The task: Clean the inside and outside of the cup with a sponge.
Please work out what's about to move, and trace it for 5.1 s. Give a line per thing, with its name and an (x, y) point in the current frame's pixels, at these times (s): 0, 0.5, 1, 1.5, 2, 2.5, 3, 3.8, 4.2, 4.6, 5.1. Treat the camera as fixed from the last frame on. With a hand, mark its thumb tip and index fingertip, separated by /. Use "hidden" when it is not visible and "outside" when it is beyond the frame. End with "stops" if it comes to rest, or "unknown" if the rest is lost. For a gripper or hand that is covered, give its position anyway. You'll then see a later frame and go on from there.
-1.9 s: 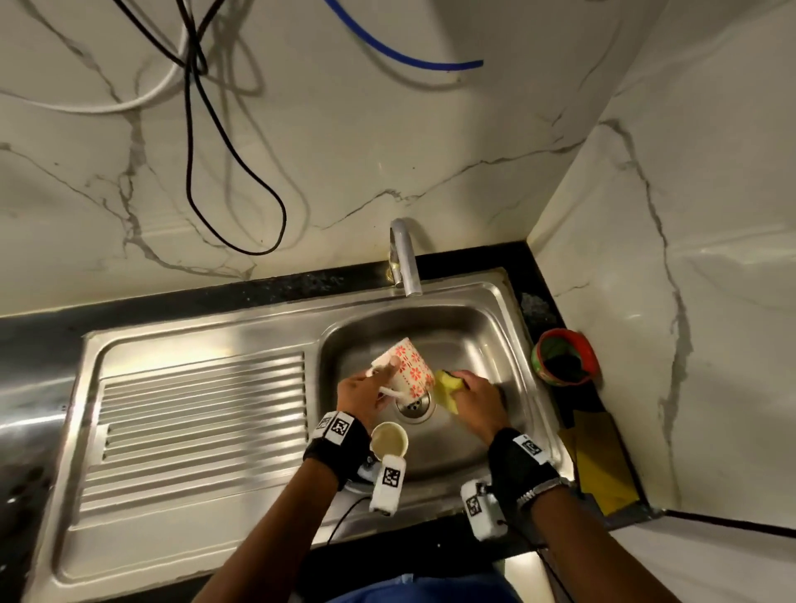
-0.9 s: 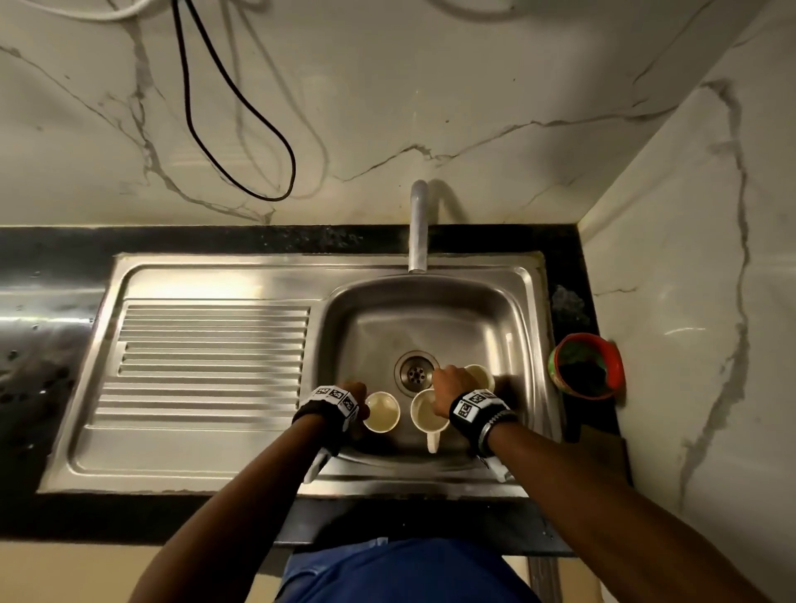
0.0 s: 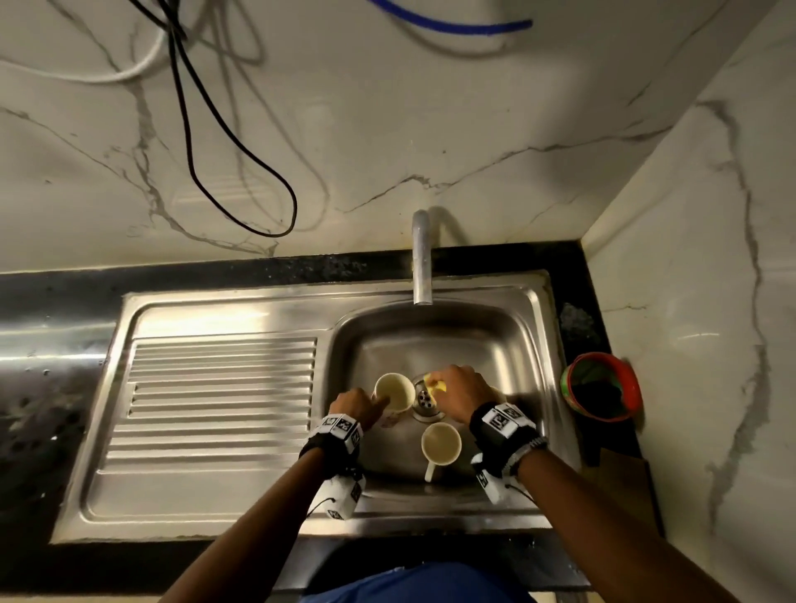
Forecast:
white mug with red flowers: (393, 397) (388, 371) (402, 365) (387, 359) (377, 361) (371, 359) (374, 373) (367, 345) (387, 359) (390, 363) (394, 376)
yellow and green sponge: (434, 385) (393, 374) (443, 352) (416, 360) (406, 377) (398, 387) (392, 377) (414, 344) (423, 346) (407, 333) (430, 344)
left hand: (391, 400)/(372, 417) (381, 358)/(372, 378) (400, 373)/(399, 359) (376, 340)/(391, 345) (364, 334)/(397, 359) (356, 331)/(386, 355) (367, 343)/(389, 390) (353, 329)/(395, 356) (363, 333)/(395, 359) (383, 373)/(397, 368) (395, 385)/(408, 380)
right hand: (438, 390)/(430, 378) (398, 404)/(386, 370) (412, 365)/(418, 346) (417, 348)/(413, 327) (391, 388)/(388, 356) (390, 393)/(374, 372) (409, 375)/(384, 368) (412, 370)/(419, 328) (415, 359)/(421, 339) (417, 348)/(411, 328) (414, 350)/(427, 354)

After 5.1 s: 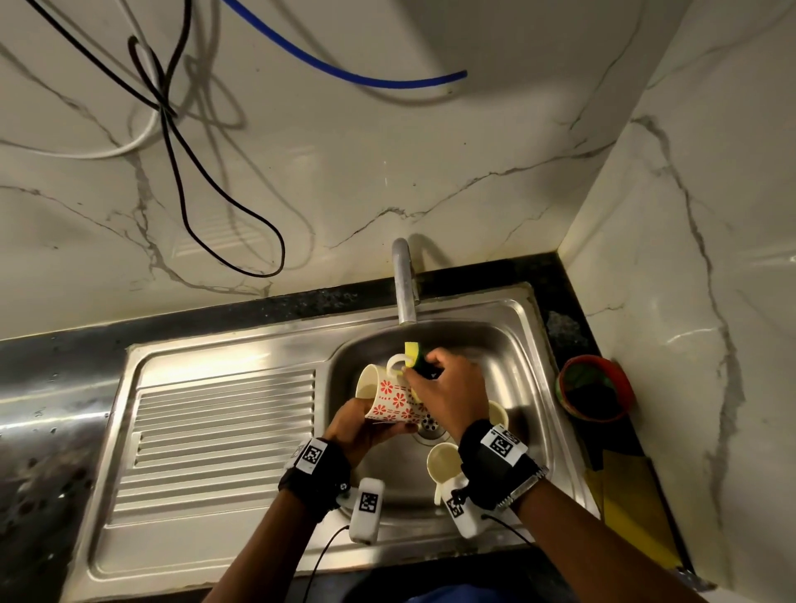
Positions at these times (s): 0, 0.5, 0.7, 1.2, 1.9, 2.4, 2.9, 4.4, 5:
white mug with red flowers: (388, 395) (378, 386) (382, 398) (380, 386) (380, 378) (373, 382) (369, 380) (416, 393) (399, 391)
yellow and green sponge: (419, 361) (403, 379) (401, 368) (412, 358) (407, 349) (387, 347) (393, 340) (418, 361) (427, 344)
left hand: (391, 405)/(403, 399) (385, 391)/(393, 383) (395, 405)/(396, 392) (377, 386)/(383, 384) (377, 379)/(389, 382) (387, 384)/(393, 384) (369, 382)/(384, 385) (398, 397)/(383, 373) (388, 384)/(388, 382)
right hand: (404, 368)/(417, 371) (409, 404)/(408, 370) (410, 387)/(404, 351) (416, 383)/(415, 345) (407, 380)/(408, 346) (395, 394)/(384, 351) (406, 390)/(390, 351) (423, 358)/(417, 363) (426, 351)/(422, 327)

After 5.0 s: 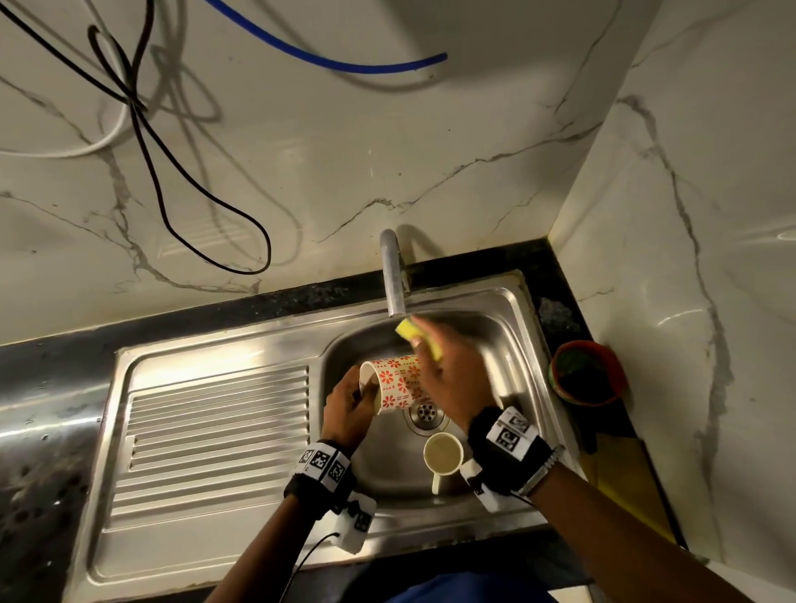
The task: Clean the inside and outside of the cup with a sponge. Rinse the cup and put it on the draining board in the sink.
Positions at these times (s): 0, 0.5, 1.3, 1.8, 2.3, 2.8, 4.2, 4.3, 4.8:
white mug with red flowers: (392, 384) (378, 381) (372, 365) (365, 365) (365, 367) (361, 373) (429, 381) (427, 380) (412, 363)
yellow and green sponge: (418, 336) (388, 347) (392, 339) (396, 346) (395, 350) (388, 358) (577, 373) (573, 371) (593, 388)
left hand: (380, 378)/(380, 375) (379, 382)/(380, 368) (376, 382)/(389, 372) (369, 387)/(385, 391) (368, 382)/(388, 389) (368, 394)/(382, 388) (410, 388)/(410, 383) (408, 386)/(408, 381) (397, 367)/(394, 364)
right hand: (417, 343)/(412, 319) (402, 371)/(392, 338) (412, 386)/(389, 352) (407, 385)/(403, 344) (406, 392)/(398, 352) (400, 392)/(390, 360) (576, 378)/(577, 370) (572, 378)/(577, 372) (412, 368)/(424, 350)

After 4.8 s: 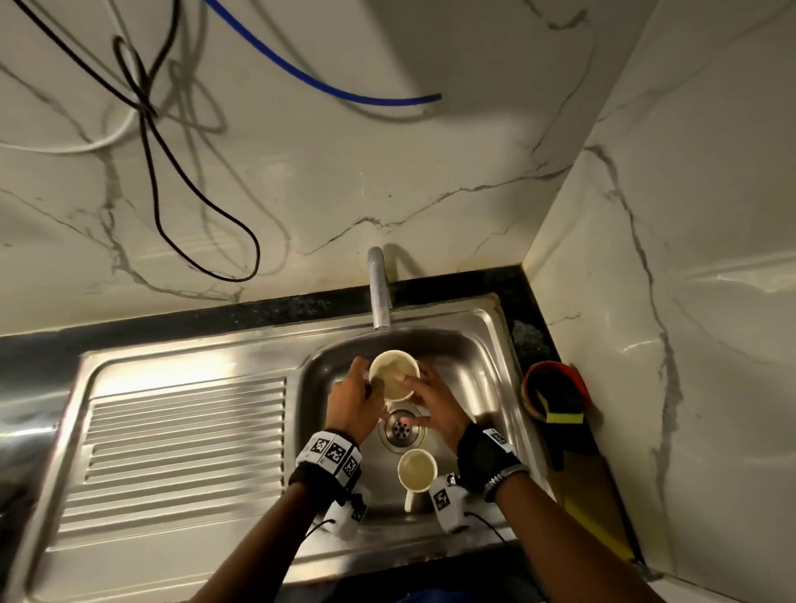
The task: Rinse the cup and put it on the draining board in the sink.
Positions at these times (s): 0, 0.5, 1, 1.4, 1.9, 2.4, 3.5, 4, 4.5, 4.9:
white mug with red flowers: (394, 377) (398, 367) (389, 349) (400, 354) (393, 360) (393, 358) (388, 347) (404, 352) (392, 350) (385, 339)
left hand: (380, 381)/(376, 377) (385, 311)/(374, 299) (367, 316)/(366, 317) (382, 341)/(391, 340) (403, 339)/(389, 343) (376, 332)/(383, 342) (379, 332)/(383, 337) (380, 336)/(382, 329) (364, 346)/(376, 350) (362, 360)/(379, 357)
right hand: (394, 381)/(406, 366) (401, 363)/(419, 357) (397, 354)/(393, 354) (416, 346)/(393, 357) (408, 333)/(369, 358) (411, 346)/(412, 355) (406, 334)/(396, 339) (411, 323)/(386, 343) (387, 338)/(398, 324) (392, 315)/(389, 311)

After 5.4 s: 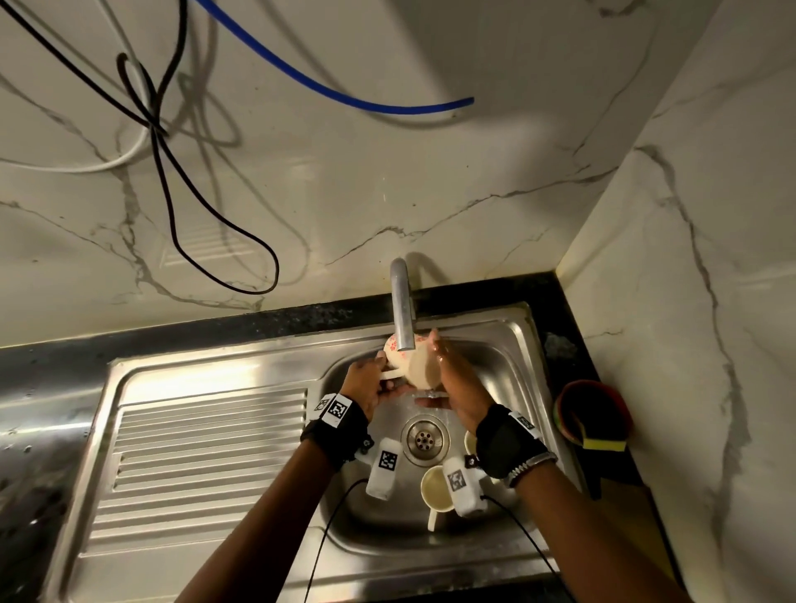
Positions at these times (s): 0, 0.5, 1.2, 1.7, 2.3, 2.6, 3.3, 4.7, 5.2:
white mug with red flowers: (415, 362) (447, 354) (420, 365) (409, 358) (405, 360) (397, 361) (404, 360) (407, 377) (404, 374)
left hand: (385, 357)/(399, 362) (417, 344)/(414, 353) (418, 358)/(413, 350) (385, 349)/(415, 358) (380, 339)/(407, 356) (374, 334)/(405, 356) (386, 340)/(408, 362) (397, 363)/(402, 371) (390, 357)/(410, 365)
right hand: (437, 336)/(420, 343) (433, 339)/(451, 333) (434, 332)/(406, 351) (393, 367)/(421, 335) (400, 360)/(403, 349) (390, 377)/(391, 357) (392, 373)/(391, 362) (414, 374)/(417, 358) (408, 371)/(415, 357)

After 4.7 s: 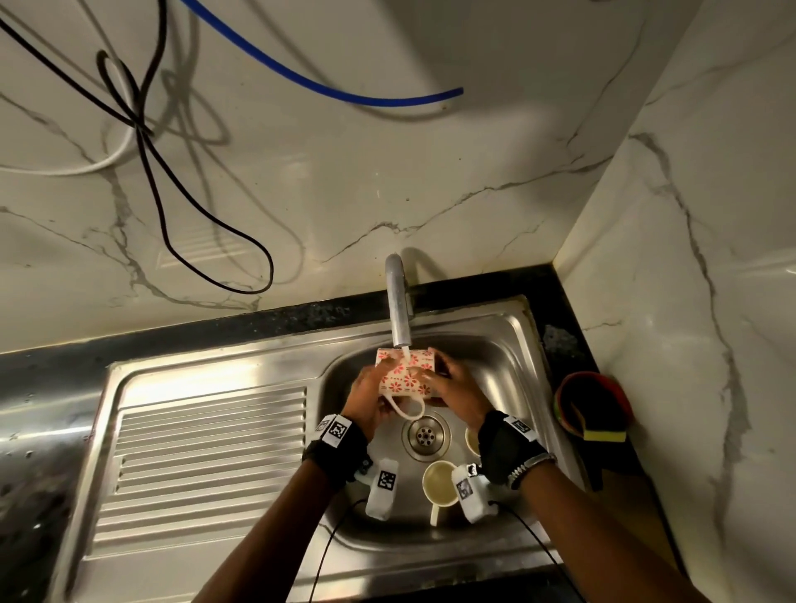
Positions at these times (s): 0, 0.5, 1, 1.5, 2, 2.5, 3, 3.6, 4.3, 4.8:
white mug with red flowers: (405, 373) (401, 371) (411, 351) (409, 352) (425, 365) (404, 378) (352, 447) (133, 472) stops
left hand: (394, 360)/(400, 367) (388, 353)/(408, 361) (400, 359)/(421, 371) (382, 357)/(407, 367) (421, 353)/(412, 345) (406, 364)/(388, 366) (374, 460)/(339, 425) (155, 479)/(120, 458) (274, 460)/(260, 433) (446, 475)/(431, 470)
right hand: (412, 370)/(415, 354) (406, 367)/(413, 353) (388, 372)/(420, 324) (393, 370)/(415, 329) (444, 353)/(413, 357) (423, 365)/(402, 376) (382, 422)/(386, 423) (282, 459)/(284, 462) (341, 450)/(347, 453) (472, 429)/(473, 432)

